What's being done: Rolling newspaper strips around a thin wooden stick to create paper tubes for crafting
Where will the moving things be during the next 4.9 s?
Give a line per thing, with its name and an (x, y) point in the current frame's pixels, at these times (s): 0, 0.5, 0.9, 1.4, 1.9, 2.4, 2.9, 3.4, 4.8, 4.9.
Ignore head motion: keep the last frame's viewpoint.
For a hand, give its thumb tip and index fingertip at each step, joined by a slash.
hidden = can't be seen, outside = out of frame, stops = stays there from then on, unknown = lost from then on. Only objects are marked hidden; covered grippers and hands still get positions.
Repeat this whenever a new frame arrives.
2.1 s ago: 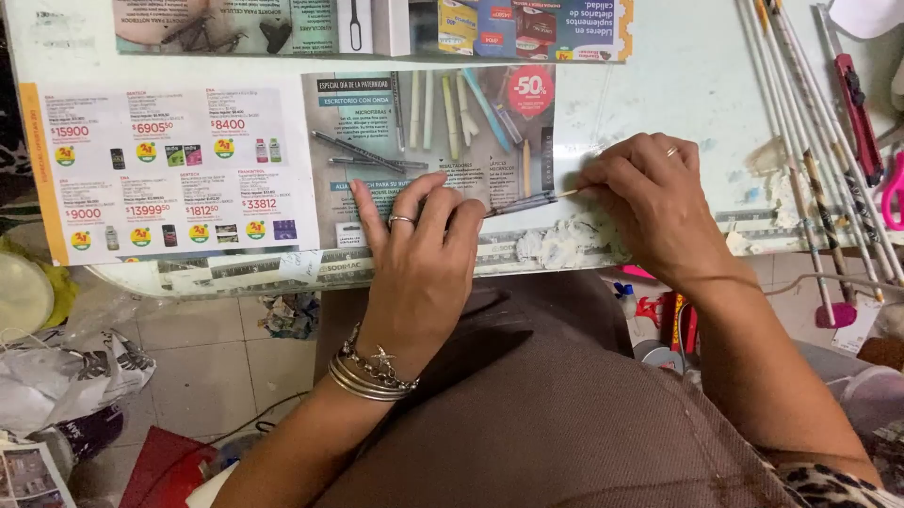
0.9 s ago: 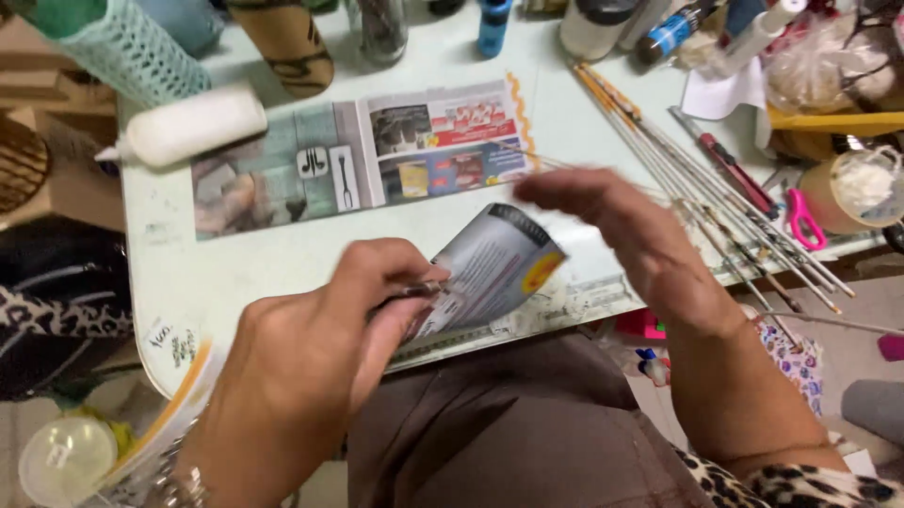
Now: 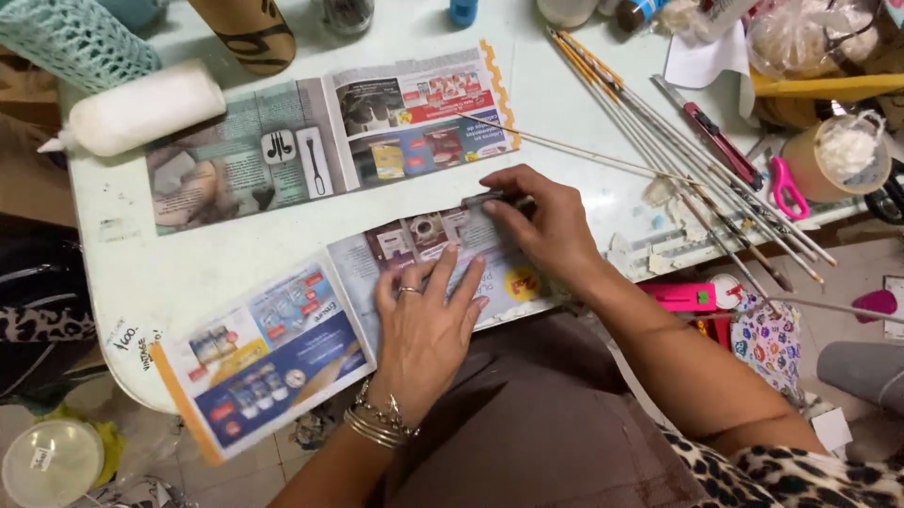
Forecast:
printed flyer strip with price ads and orange edge: (353, 303) (346, 307) (336, 303) (348, 252) (356, 278) (359, 302) (332, 292) (365, 255) (329, 287) (329, 287)
clear spray bottle with blue nozzle: (633, 331) (633, 331) (633, 331) (633, 331) (633, 331) (633, 331) (633, 331) hidden (715, 382) (693, 383)
left hand: (485, 298)/(480, 261) (464, 257)/(461, 219) (464, 267)/(467, 230) (429, 290)/(414, 252) (423, 226)/(405, 194) (455, 213)/(443, 197) (463, 216)/(477, 198) (508, 248)/(502, 199) (519, 238)/(508, 174) (490, 202)/(515, 155)
right hand: (488, 203)/(484, 178) (490, 191)/(483, 172) (495, 208)/(479, 194) (490, 242)/(484, 196) (494, 246)/(492, 199) (484, 245)/(502, 186) (480, 242)/(496, 184) (693, 313)/(694, 316) (770, 413)/(760, 375) (712, 405)/(708, 359)

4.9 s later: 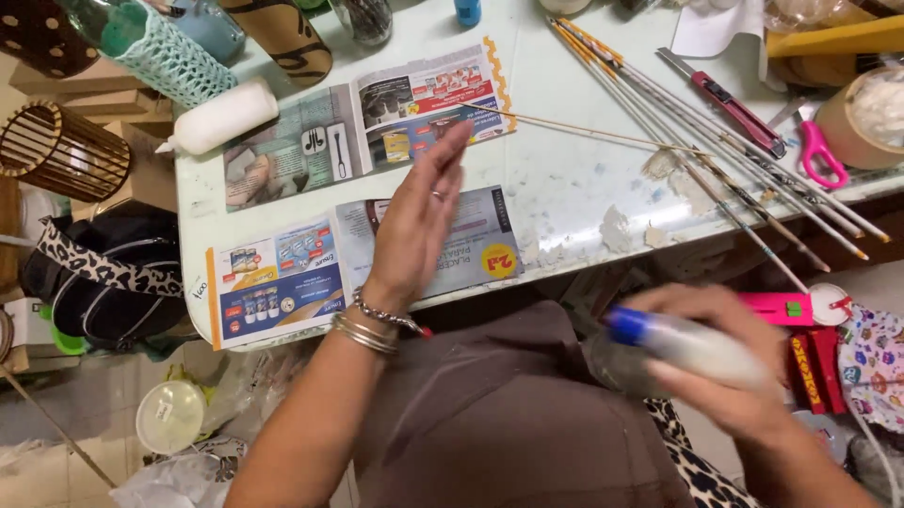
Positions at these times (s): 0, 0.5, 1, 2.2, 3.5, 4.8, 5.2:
clear spray bottle with blue nozzle: (657, 353) (608, 333) (628, 333) (599, 328) (770, 340) (701, 355) (697, 366)
left hand: (429, 166)/(465, 129) (465, 179)/(518, 158) (483, 186)/(535, 164) (490, 186)/(541, 165) (482, 239)/(520, 238) (390, 317)/(419, 316) (415, 322)/(412, 267)
right hand: (660, 368)/(660, 323) (574, 345)/(564, 313) (604, 333)/(599, 320) (565, 330)/(560, 312) (779, 335)/(787, 296) (719, 372)/(730, 360) (685, 355)/(614, 336)

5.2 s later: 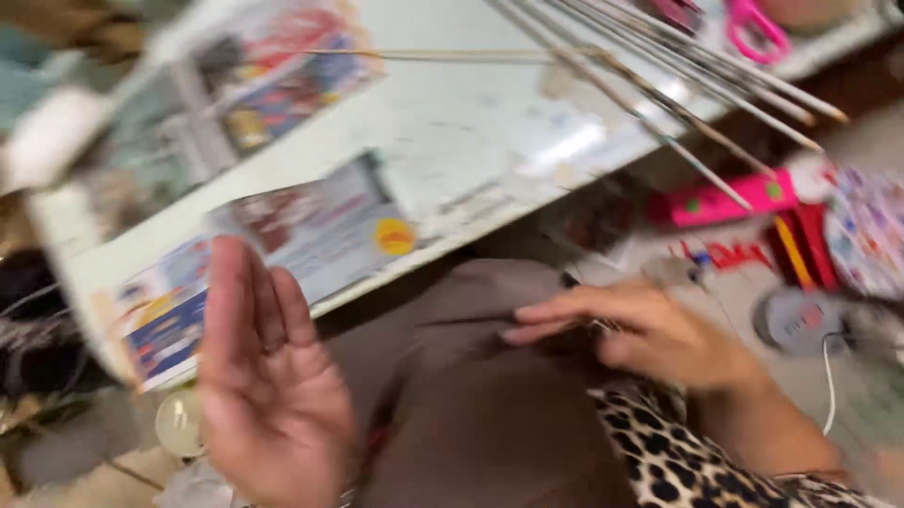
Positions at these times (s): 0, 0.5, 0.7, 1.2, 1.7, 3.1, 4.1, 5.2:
printed flyer strip with price ads and orange edge: (268, 237) (268, 237) (268, 237) (260, 274) (277, 294) (296, 301) (272, 274) (270, 271)
left hand: (247, 370)/(241, 297) (400, 369)/(288, 331) (10, 417)/outside (312, 288)/(281, 243) (300, 284)/(298, 253) (293, 191)/(285, 154) (318, 284)/(329, 255) (319, 286)/(325, 260)
right hand: (592, 327)/(530, 304) (311, 441)/(286, 383) (292, 502)/(290, 473) (295, 177)/(308, 133) (299, 184)/(282, 158) (290, 241)/(279, 233) (235, 272)/(206, 245) (206, 291)/(188, 259)

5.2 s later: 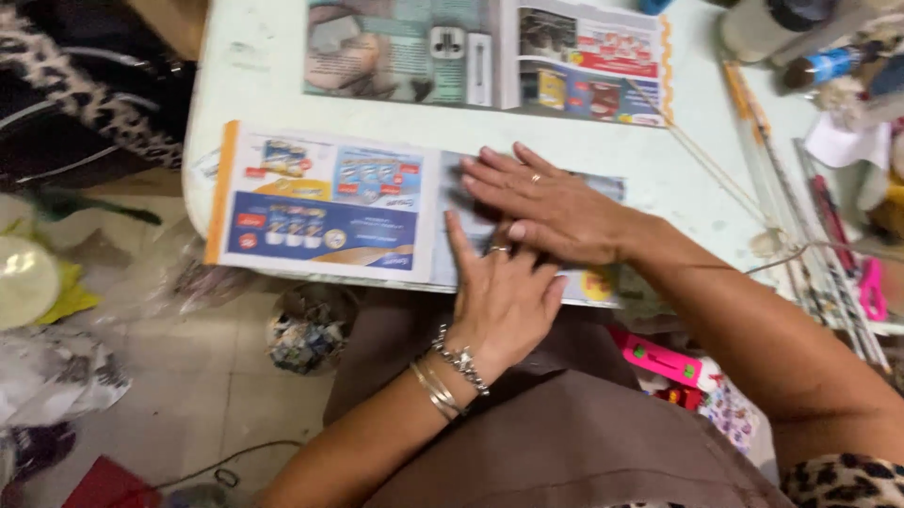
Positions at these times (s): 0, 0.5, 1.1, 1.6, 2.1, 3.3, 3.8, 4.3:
printed flyer strip with price ads and orange edge: (431, 219) (435, 216) (448, 227) (665, 166) (436, 50) (486, 130) (460, 169) (469, 179)
left hand: (566, 280)/(562, 257) (592, 313)/(576, 230) (556, 295)/(587, 257) outside outside (225, 32)/(185, 6) (338, 162)/(351, 148) (403, 188)/(381, 118)
right hand: (514, 229)/(467, 178) (543, 174)/(524, 106) (736, 182)/(736, 62) (838, 119)/(756, 45) (779, 251)/(646, 191) (642, 191)/(683, 124) (554, 197)/(555, 154) (528, 252)/(506, 193)

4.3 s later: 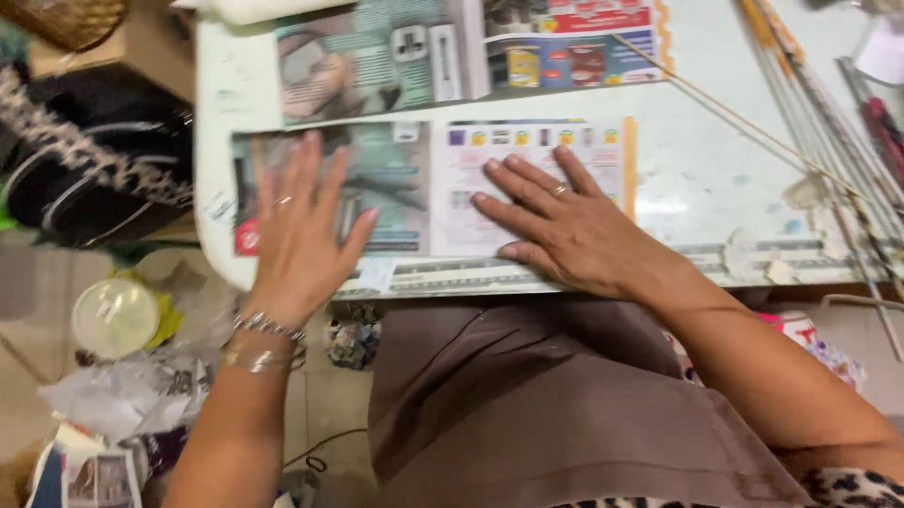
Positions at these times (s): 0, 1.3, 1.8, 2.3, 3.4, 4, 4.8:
printed flyer strip with price ads and orange edge: (431, 190) (406, 172) (404, 178) (405, 178) (421, 174) (410, 178) (409, 179)
thin wooden stick: (734, 114) (643, 179) (639, 201) (654, 192) (713, 177) (680, 185) (695, 182)
bunch of rolled paper tubes: (833, 162) (833, 162) (833, 162) (833, 162) outside (903, 199) (903, 199)
left hand: (375, 208)/(347, 144) (535, 225)/(548, 223) (546, 238)/(557, 214) (538, 236)/(542, 232) (547, 233)/(559, 232) (546, 238)/(548, 233) (553, 231)/(543, 242)
right hand: (508, 251)/(476, 195) (650, 188)/(650, 166) (625, 208)/(612, 198) (667, 192)/(654, 187) (859, 130)/(860, 121) (609, 239)/(615, 225) (621, 230)/(600, 219)

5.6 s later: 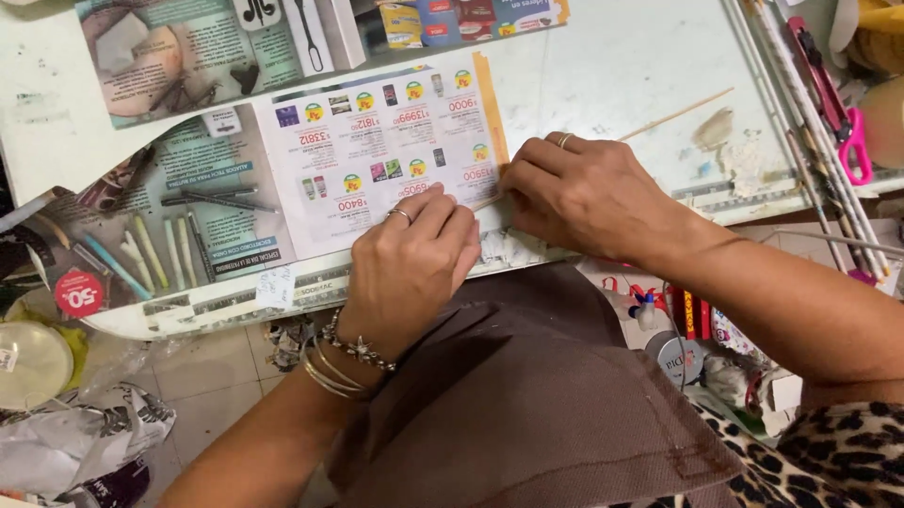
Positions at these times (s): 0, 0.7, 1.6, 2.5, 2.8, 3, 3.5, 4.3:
thin wooden stick: (586, 152) (597, 148) (592, 147) (584, 155) (556, 165) (550, 170) (545, 166) (553, 162)
left hand: (470, 221)/(462, 224) (458, 205)/(449, 214) (450, 211)/(456, 206) (447, 209)/(482, 189) (448, 209)/(481, 189) (445, 210)/(482, 189) (443, 217)/(474, 191) (442, 198)/(453, 207)
right hand: (514, 198)/(526, 194) (504, 178)/(513, 175) (499, 178)/(507, 173) (598, 147)/(587, 138) (566, 157)/(559, 151) (554, 165)/(550, 154) (496, 187)/(501, 181) (499, 180)/(501, 181)

